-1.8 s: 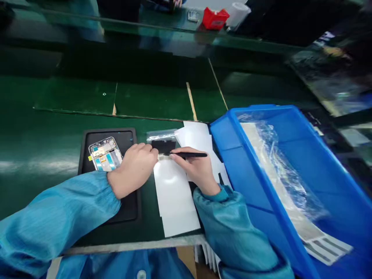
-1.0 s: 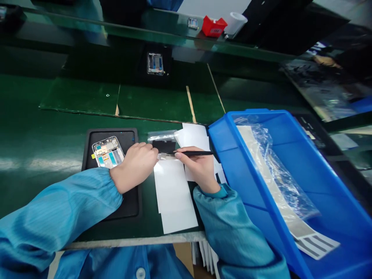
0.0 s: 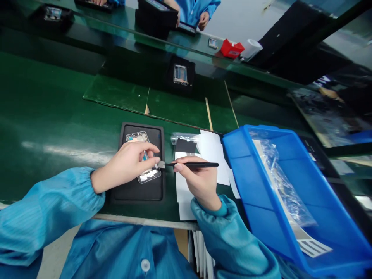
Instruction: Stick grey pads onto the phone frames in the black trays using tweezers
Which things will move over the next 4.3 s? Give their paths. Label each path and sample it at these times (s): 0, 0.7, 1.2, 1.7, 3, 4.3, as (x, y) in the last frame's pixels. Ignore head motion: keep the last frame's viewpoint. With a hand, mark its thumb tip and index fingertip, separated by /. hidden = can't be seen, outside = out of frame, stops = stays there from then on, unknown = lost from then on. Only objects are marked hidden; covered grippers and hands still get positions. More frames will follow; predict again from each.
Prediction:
black tweezers: (193, 164) (163, 151) (161, 152) (161, 153) (161, 154) (235, 140)
small grey pad: (162, 164) (144, 156) (139, 158) (138, 158) (139, 158) hidden
left hand: (155, 157)/(157, 156) (139, 194)/(137, 190) (129, 161)/(127, 161) (128, 160)/(127, 161) (129, 162)/(132, 158) (144, 157)/(145, 153)
right hand: (174, 162)/(176, 162) (147, 151)/(149, 152) (145, 153)/(147, 153) (145, 153)/(147, 153) (146, 153)/(147, 154) (217, 133)/(219, 132)

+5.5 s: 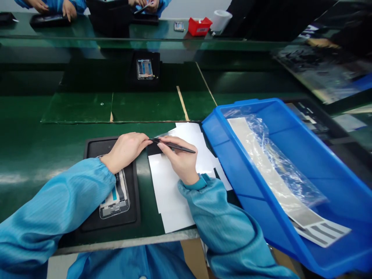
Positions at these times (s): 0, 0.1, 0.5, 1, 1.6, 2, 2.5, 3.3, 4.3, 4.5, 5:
black tweezers: (174, 146) (174, 146) (174, 146) (177, 142) (123, 154) (120, 152) (119, 151) (120, 151) (176, 144) (179, 147) (177, 149)
black tray with phone frame: (112, 186) (112, 186) (112, 186) (112, 186) (112, 186) (112, 186) (112, 186) (112, 186) (2, 172) (6, 145) (6, 145)
black tray with phone frame: (145, 68) (145, 68) (145, 68) (145, 68) (145, 68) (145, 68) (145, 68) (145, 68) (145, 68) (145, 68) (146, 58)
left hand: (150, 141)/(147, 143) (150, 141)/(146, 143) (150, 142)/(146, 145) (150, 144)/(146, 142) (96, 174)/(102, 166) (97, 172)/(102, 165) (97, 173)/(102, 164) (98, 177)/(106, 167) (6, 138)/(12, 134) (88, 106)/(89, 105) (156, 94)/(153, 86)
right hand: (159, 144)/(161, 140) (159, 144)/(160, 139) (159, 143)/(160, 140) (161, 140)/(163, 138) (106, 161)/(112, 161) (104, 159)/(110, 159) (104, 158)/(110, 160) (106, 157)/(111, 156) (158, 146)/(161, 143) (161, 147)/(162, 145) (165, 146)/(164, 144)

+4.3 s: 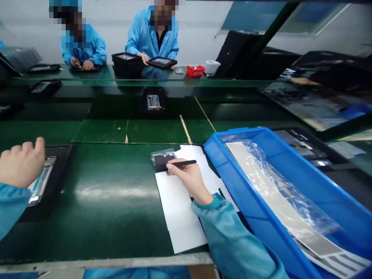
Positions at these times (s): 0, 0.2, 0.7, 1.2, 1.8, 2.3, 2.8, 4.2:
black tweezers: (182, 164) (185, 166) (183, 168) (182, 168) (185, 165) (190, 165) (195, 163) (188, 173)
black tray with phone frame: (38, 180) (45, 158) (45, 158) hidden hidden hidden hidden hidden
black tray with phone frame: (153, 101) (153, 101) (155, 95) (151, 103) (125, 132) (116, 131) (106, 199) (115, 204)
black tray with phone frame: hidden hidden hidden hidden (127, 144) (116, 146) (101, 201) (110, 201)
left hand: (51, 152)/(54, 150) (112, 130)/(111, 129) (163, 121)/(161, 115) (150, 125)/(147, 121) (103, 156)/(98, 152) (87, 151)/(88, 146) (91, 156)/(96, 151) (159, 175)/(163, 176)
right hand: (167, 165)/(169, 163) (169, 165)/(170, 164) (173, 165)/(172, 163) (173, 165)/(173, 163) (171, 162)/(172, 161) (176, 161)/(177, 160) (182, 158)/(183, 156) (176, 174)/(176, 171)

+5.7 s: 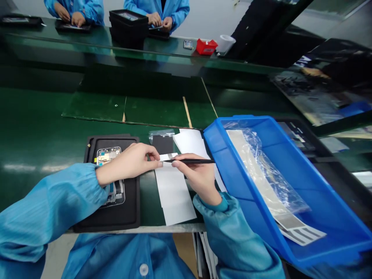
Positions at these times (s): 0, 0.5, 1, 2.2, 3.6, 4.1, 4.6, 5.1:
black tweezers: (191, 160) (165, 170) (147, 166) (125, 160) (125, 160) (126, 160) (141, 155) (187, 136)
small grey pad: (160, 163) (133, 174) (118, 170) (102, 165) (102, 165) (105, 166) hidden hidden
left hand: (161, 163)/(158, 163) (132, 172)/(132, 175) (105, 193)/(107, 180) (96, 179)/(98, 173) (97, 179)/(98, 173) (99, 180)/(106, 167) (99, 179)/(110, 167) (98, 179)/(105, 174)
right hand: (172, 161)/(174, 159) (147, 172)/(150, 167) (131, 165)/(135, 166) (111, 163)/(114, 163) (112, 163)/(114, 163) (113, 163)/(114, 163) (126, 158)/(131, 157) (173, 134)/(176, 132)

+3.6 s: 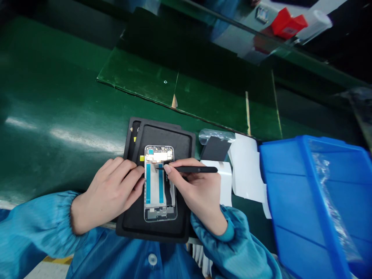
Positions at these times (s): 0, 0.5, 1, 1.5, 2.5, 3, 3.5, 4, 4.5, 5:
black tweezers: (190, 169) (189, 169) (219, 170) (287, 158) (272, 163) (268, 163) (273, 161) (226, 165) (191, 154) (190, 154)
left hand: (141, 179)/(143, 171) (143, 181)/(152, 166) (143, 179)/(156, 166) (144, 181)/(149, 173) (228, 137)/(222, 137) (228, 141)/(221, 140) (221, 140)/(218, 130) (150, 161)/(155, 157) (146, 166)/(150, 161) (147, 166)/(151, 161)
right hand: (167, 166)/(169, 167) (166, 166)/(168, 166) (190, 165)/(195, 165) (262, 148)/(261, 144) (258, 154)/(255, 148) (253, 155)/(254, 149) (257, 151)/(254, 148) (204, 164)/(203, 164) (166, 156)/(169, 157) (165, 155)/(168, 157)

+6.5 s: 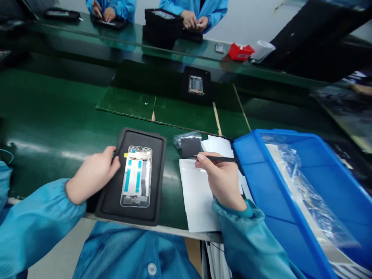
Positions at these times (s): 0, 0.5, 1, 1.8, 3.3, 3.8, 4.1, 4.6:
black tweezers: (214, 159) (225, 158) (224, 164) (224, 165) (224, 164) (231, 164) (237, 169) (197, 170)
black tray with phone frame: (135, 176) (81, 139) (89, 140) hidden hidden hidden hidden hidden
small grey pad: (199, 163) (199, 163) (199, 163) (199, 163) (199, 163) (199, 163) (197, 167) (164, 171)
left hand: (114, 156)/(113, 150) (79, 120)/(68, 117) (194, 163)/(192, 161) (189, 159)/(191, 163) (190, 159)/(190, 164) (190, 159)/(192, 162) (193, 166)/(194, 166) (162, 170)/(161, 173)
right hand: (198, 155)/(199, 154) (213, 156)/(212, 154) (211, 162)/(210, 161) (209, 163)/(209, 161) (209, 162)/(209, 161) (214, 161)/(215, 160) (214, 165)/(217, 164) (180, 171)/(182, 167)

